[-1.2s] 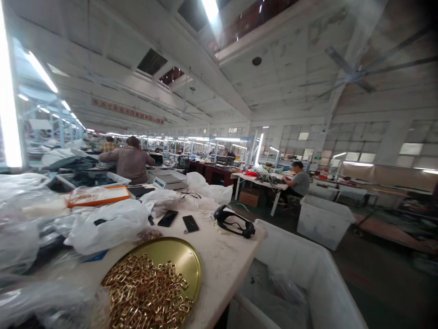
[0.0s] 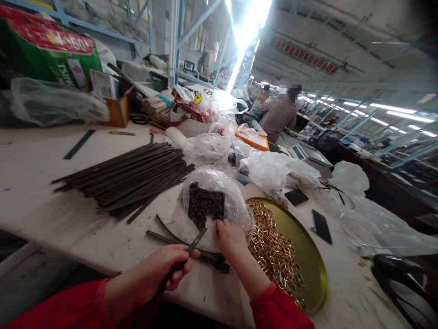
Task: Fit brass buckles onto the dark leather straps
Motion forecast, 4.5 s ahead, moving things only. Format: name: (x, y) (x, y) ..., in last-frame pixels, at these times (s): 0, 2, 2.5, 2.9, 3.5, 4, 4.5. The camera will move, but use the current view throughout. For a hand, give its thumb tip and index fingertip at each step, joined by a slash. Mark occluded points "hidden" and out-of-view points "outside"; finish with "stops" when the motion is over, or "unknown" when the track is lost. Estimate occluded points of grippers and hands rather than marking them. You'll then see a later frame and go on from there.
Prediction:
dark leather strap: (177, 267) hidden hidden hidden (212, 279) (215, 274) (209, 269)
small dark leather loop: hidden hidden hidden hidden (236, 273) (229, 268) (220, 261)

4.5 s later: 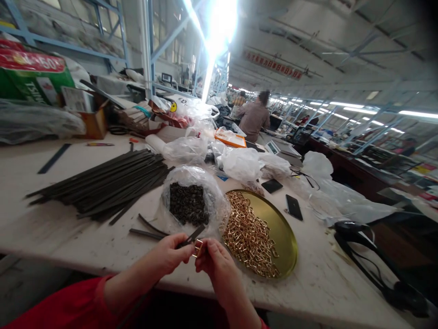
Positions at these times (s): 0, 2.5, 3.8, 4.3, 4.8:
dark leather strap: (183, 244) (182, 252) (178, 255) (170, 259) (174, 264)
brass buckle: (198, 249) (197, 252) (188, 253) (187, 257) (186, 263)
left hand: (200, 247)/(191, 254) (197, 257)/(188, 263) (178, 257)/(179, 269) (171, 259)/(171, 269) (183, 270)/(182, 274)
right hand: (208, 242)/(197, 251) (200, 256)/(193, 254) (191, 251)/(188, 242) (186, 258)/(183, 247) (190, 257)/(189, 257)

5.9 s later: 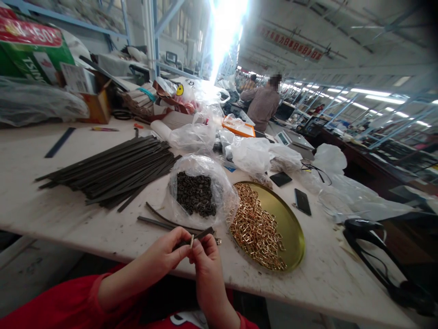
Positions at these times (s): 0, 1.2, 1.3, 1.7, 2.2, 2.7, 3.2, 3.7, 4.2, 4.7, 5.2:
dark leather strap: (182, 245) (181, 276) (182, 262) (179, 261) (183, 253) (183, 256) (188, 252) (183, 227) (192, 216) (199, 217) (195, 221)
brass buckle: (192, 242) (190, 260) (189, 263) (188, 265) (191, 250) (191, 251) (191, 239) (190, 227) hidden hidden hidden
left hand: (196, 246)/(192, 249) (193, 264)/(188, 269) (191, 265)/(188, 268) (190, 267)/(187, 269) (190, 254)/(195, 256) (187, 260)/(192, 249) (198, 256)/(202, 253) (194, 225)/(191, 228) (200, 215)/(196, 218) (204, 215)/(199, 219) (200, 221)/(198, 224)
right hand: (196, 241)/(194, 246) (186, 279)/(184, 277) (190, 275)/(188, 276) (192, 269)/(196, 270) (194, 257)/(192, 257) (199, 262)/(191, 255) (195, 251)/(198, 246) (210, 211)/(208, 210) (206, 214)/(206, 213) (208, 215)/(207, 215) (201, 224)/(203, 225)

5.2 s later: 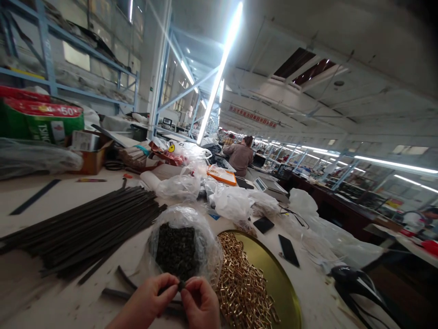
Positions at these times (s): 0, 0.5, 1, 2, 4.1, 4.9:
dark leather strap: (177, 287) (167, 295) outside outside outside (148, 300)
small dark leather loop: (182, 286) (174, 297) (173, 328) outside hidden hidden
left hand: (182, 287)/(180, 291) (171, 303)/(181, 281) (171, 326)/(181, 295) outside outside (131, 231)/(133, 232)
right hand: (183, 290)/(186, 291) (179, 299)/(178, 293) outside/(163, 316) outside outside (188, 315)/(188, 294)

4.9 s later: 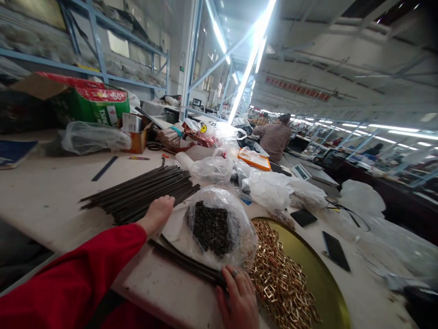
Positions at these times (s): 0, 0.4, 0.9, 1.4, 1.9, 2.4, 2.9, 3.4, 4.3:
dark leather strap: hidden (187, 260) (172, 285) (179, 285) (185, 288) (208, 288) (212, 280) (217, 279) (201, 283)
small dark leather loop: hidden hidden hidden (227, 248) (235, 262) (214, 286) (232, 280) (232, 272) (211, 273)
left hand: (172, 203)/(173, 204) (191, 256)/(189, 265) (193, 278)/(195, 280) (198, 274)/(202, 278) (204, 281)/(206, 285) (215, 295)/(209, 312) (219, 288)/(216, 288) (228, 286)/(219, 291) (230, 286)/(217, 288)
right hand: (224, 285)/(224, 268) (222, 249)/(220, 247) (224, 252)/(217, 249) (233, 254)/(231, 250) (238, 258)/(237, 262) (219, 289)/(219, 284) (239, 280)/(235, 281) (270, 262)/(266, 264) (232, 288)/(225, 291)

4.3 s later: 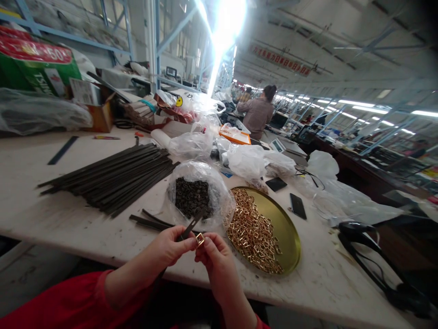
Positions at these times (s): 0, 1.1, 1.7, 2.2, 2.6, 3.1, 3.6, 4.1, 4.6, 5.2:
dark leather strap: (178, 240) (182, 244) (179, 245) (182, 245) (188, 240) (182, 246) (180, 251) (177, 258) stops
brass buckle: (200, 239) (201, 245) (198, 240) (198, 241) (214, 237) (196, 244) (188, 254) (188, 260) stops
left hand: (203, 238)/(194, 243) (198, 244)/(196, 248) (195, 245)/(192, 248) (198, 248)/(192, 252) (191, 240)/(186, 253) (193, 248)/(192, 255) (194, 255)/(188, 261) (192, 259)/(184, 267) (189, 261)/(182, 272) (191, 259)/(186, 273)
right hand: (205, 239)/(200, 243) (193, 244)/(188, 246) (199, 243)/(199, 241) (198, 242)/(198, 239) (218, 234)/(218, 230) (201, 240)/(201, 240) (194, 246)/(192, 245) (197, 260)/(195, 257) (197, 269)/(197, 263) (198, 256)/(188, 266)

